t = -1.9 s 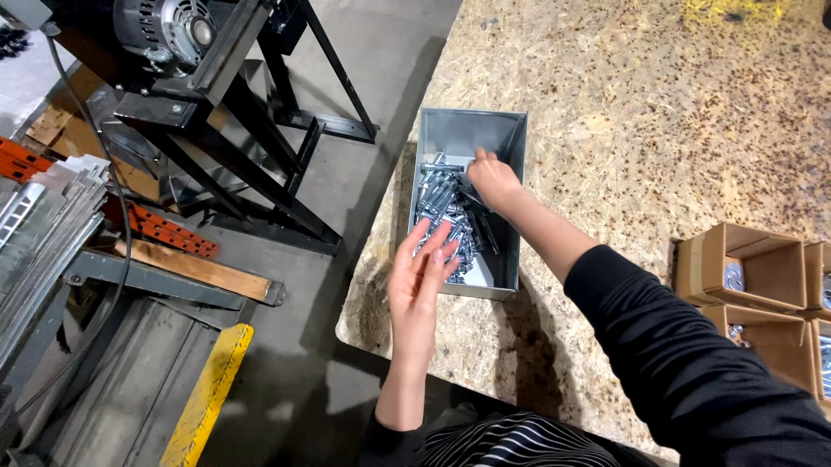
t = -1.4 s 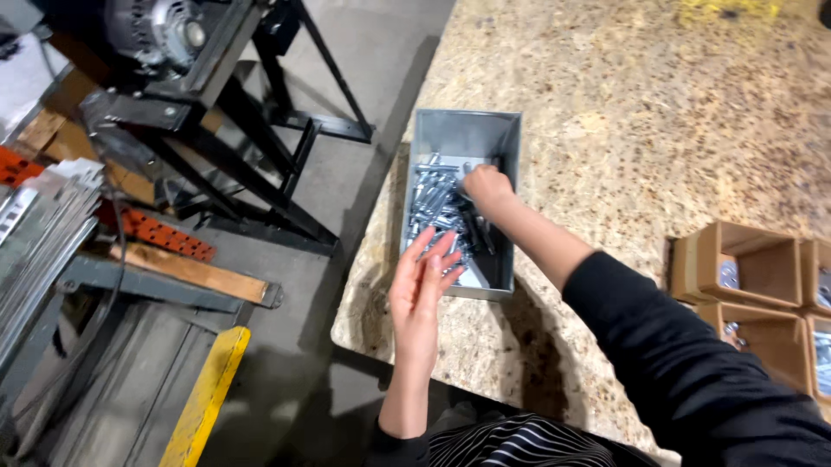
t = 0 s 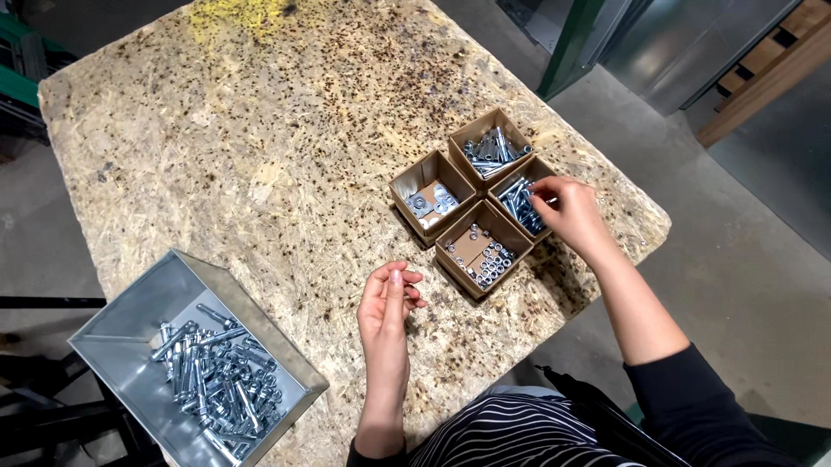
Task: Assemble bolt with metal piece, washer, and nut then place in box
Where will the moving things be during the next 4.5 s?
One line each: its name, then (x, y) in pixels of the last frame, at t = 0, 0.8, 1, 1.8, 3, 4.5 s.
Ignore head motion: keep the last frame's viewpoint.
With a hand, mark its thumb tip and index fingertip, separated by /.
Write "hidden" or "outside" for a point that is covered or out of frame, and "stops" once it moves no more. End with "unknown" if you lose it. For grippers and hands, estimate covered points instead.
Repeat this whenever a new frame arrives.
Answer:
steel threaded bolt: hidden (508, 193) (513, 187) (413, 271) (355, 278) (358, 267)
slotted metal sleeve: hidden hidden hidden hidden (493, 135) (390, 239)
left hand: (398, 278)/(409, 266) (397, 269)/(408, 258) (399, 269)/(409, 258) (400, 281)/(396, 266) (326, 292)/(328, 280) (338, 286)/(338, 271)
right hand: (529, 198)/(526, 193) (505, 203)/(511, 203) (523, 184)/(519, 179) (406, 286)/(401, 258) (496, 139)/(504, 134) (404, 234)/(403, 214)

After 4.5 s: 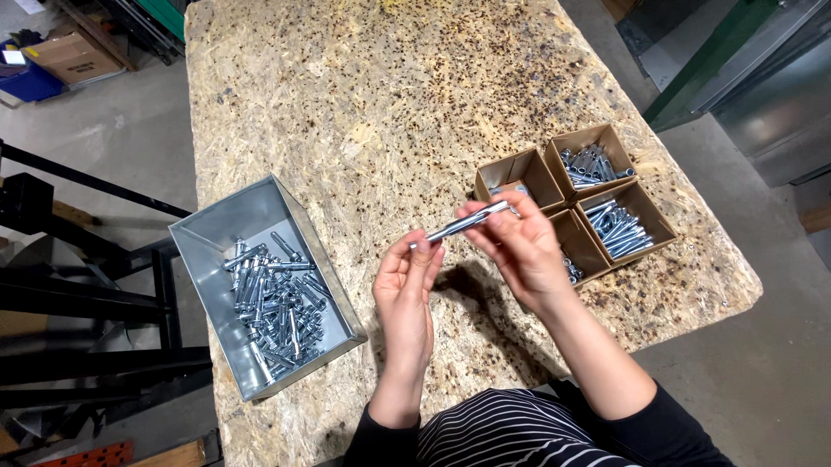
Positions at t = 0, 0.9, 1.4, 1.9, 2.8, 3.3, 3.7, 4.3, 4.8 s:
slotted metal sleeve: (478, 217) (437, 226) (428, 229) (434, 226) (437, 233) (437, 230) (434, 230) (433, 231) (442, 234)
flat steel washer: hidden hidden hidden (500, 178) (456, 216) (457, 216) (453, 215) (453, 216) (460, 221)
right hand: (495, 215)/(497, 197) (506, 194)/(508, 191) (508, 194)/(511, 189) (501, 182)/(497, 180) (477, 230)/(482, 201) (554, 279)/(555, 261) (545, 280)/(544, 254) (554, 273)/(550, 256) (520, 238)/(519, 221)

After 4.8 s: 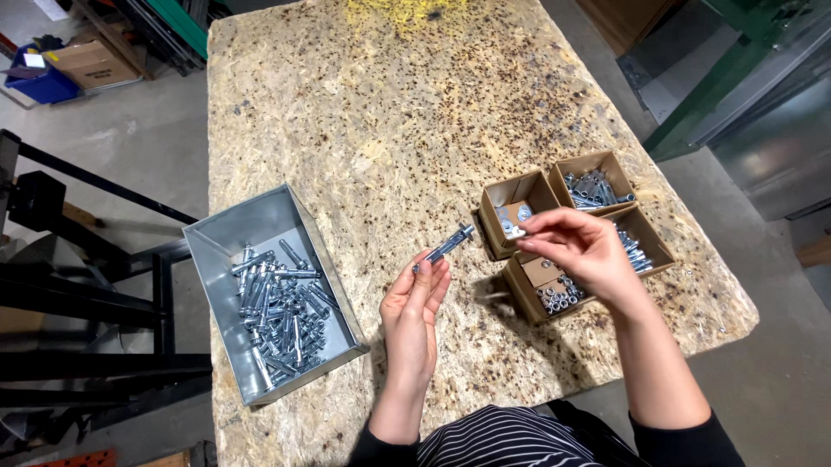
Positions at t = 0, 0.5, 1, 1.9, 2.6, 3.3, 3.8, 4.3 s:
flat steel washer: (466, 233) (479, 242) stops
small hex nut: (522, 233) (485, 238) stops
right hand: (523, 253)/(522, 236) (496, 240)/(492, 224) (491, 248)/(482, 233) (489, 242)/(480, 228) (491, 244)/(480, 235) (500, 240)/(489, 249) stops

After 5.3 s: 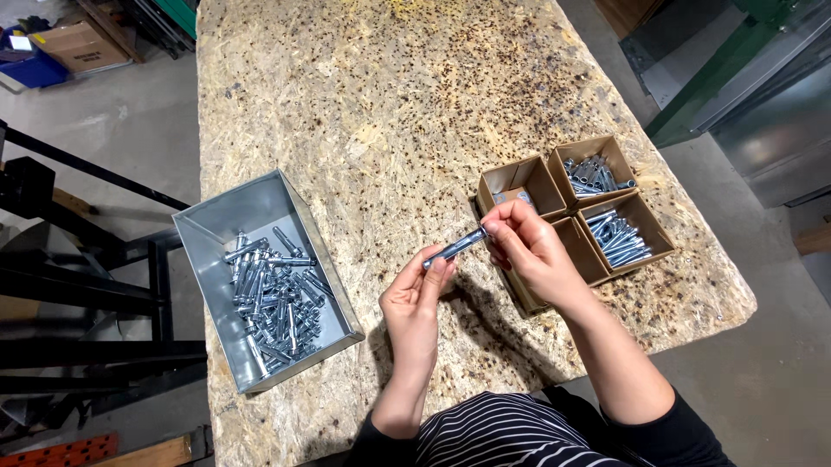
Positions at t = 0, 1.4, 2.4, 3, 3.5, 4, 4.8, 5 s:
steel threaded bolt: (456, 246) (286, 295) hidden hidden hidden hidden hidden hidden
slotted metal sleeve: (458, 245) (286, 292) hidden hidden hidden hidden hidden hidden
flat steel washer: (483, 232) (284, 275) hidden hidden hidden hidden hidden hidden
small hex nut: (488, 230) (284, 270) hidden hidden hidden hidden hidden hidden
left hand: (439, 265)/(439, 248) (296, 309)/(301, 306) (336, 284)/(316, 299) (479, 236)/(473, 237) (510, 244)/(510, 241) (515, 248)/(515, 243) (516, 247)/(518, 244) (508, 246)/(511, 242)
right hand: (492, 224)/(485, 224) (322, 253)/(319, 250) (386, 237)/(376, 225) (553, 213)/(548, 201) (624, 199)/(619, 188) (636, 206)/(634, 197) (616, 245)/(607, 233) (609, 248)/(608, 235)

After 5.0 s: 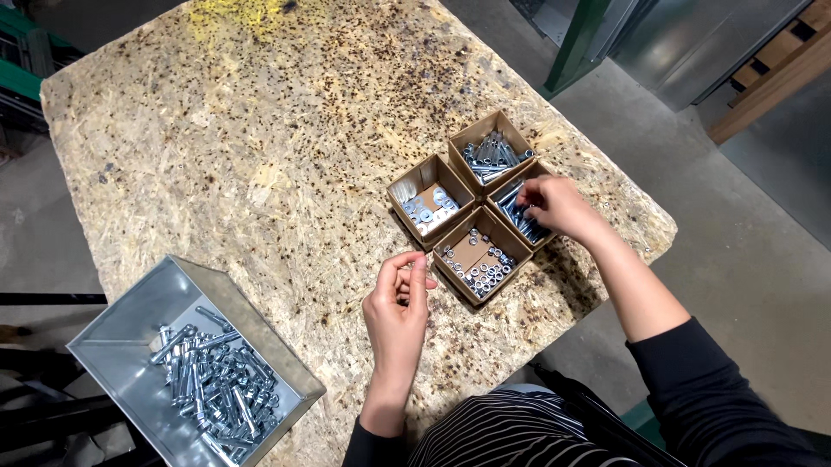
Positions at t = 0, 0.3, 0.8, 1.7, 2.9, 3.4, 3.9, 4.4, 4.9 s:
steel threaded bolt: (525, 208) (511, 179) (365, 240) (327, 262) (355, 259) (356, 264) (355, 266) (355, 266) (356, 280)
slotted metal sleeve: hidden hidden hidden hidden (475, 147) (402, 195) (379, 214) (387, 208) (362, 262)
left hand: (418, 266)/(423, 260) (414, 268)/(417, 264) (370, 282)/(384, 268) (333, 295)/(330, 277) (349, 294)/(339, 279) (351, 296)/(341, 281) (350, 298)/(340, 283) (349, 297)/(339, 284) (362, 299)/(345, 280)
right hand: (531, 217)/(526, 205) (517, 190)/(517, 181) (381, 258)/(399, 259) (428, 200)/(424, 189) (473, 158)/(470, 146) (410, 187)/(404, 165) (390, 204)/(382, 181) (403, 194)/(394, 170) (371, 251)/(362, 229)

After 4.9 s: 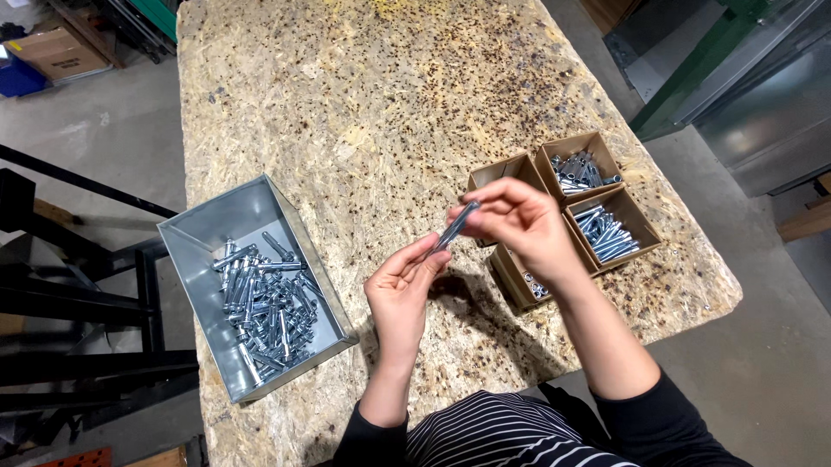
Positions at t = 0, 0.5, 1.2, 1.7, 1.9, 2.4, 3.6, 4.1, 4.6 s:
slotted metal sleeve: (457, 223) (439, 236) (441, 241) (439, 240) (438, 240) (439, 239) (447, 236) (433, 236) (435, 235)
flat steel washer: hidden hidden hidden hidden hidden (495, 187) (461, 224) (443, 223) (445, 221)
left hand: (444, 257)/(432, 236) (428, 262)/(420, 243) (429, 262)/(423, 247) unknown
right hand: (472, 213)/(469, 192) (489, 204)/(482, 194) (493, 207)/(497, 202) (493, 207)/(496, 201) (493, 207)/(495, 203) (497, 207)/(496, 203) (460, 238)/(466, 227) (529, 247)/(531, 242) (537, 283)/(536, 269)

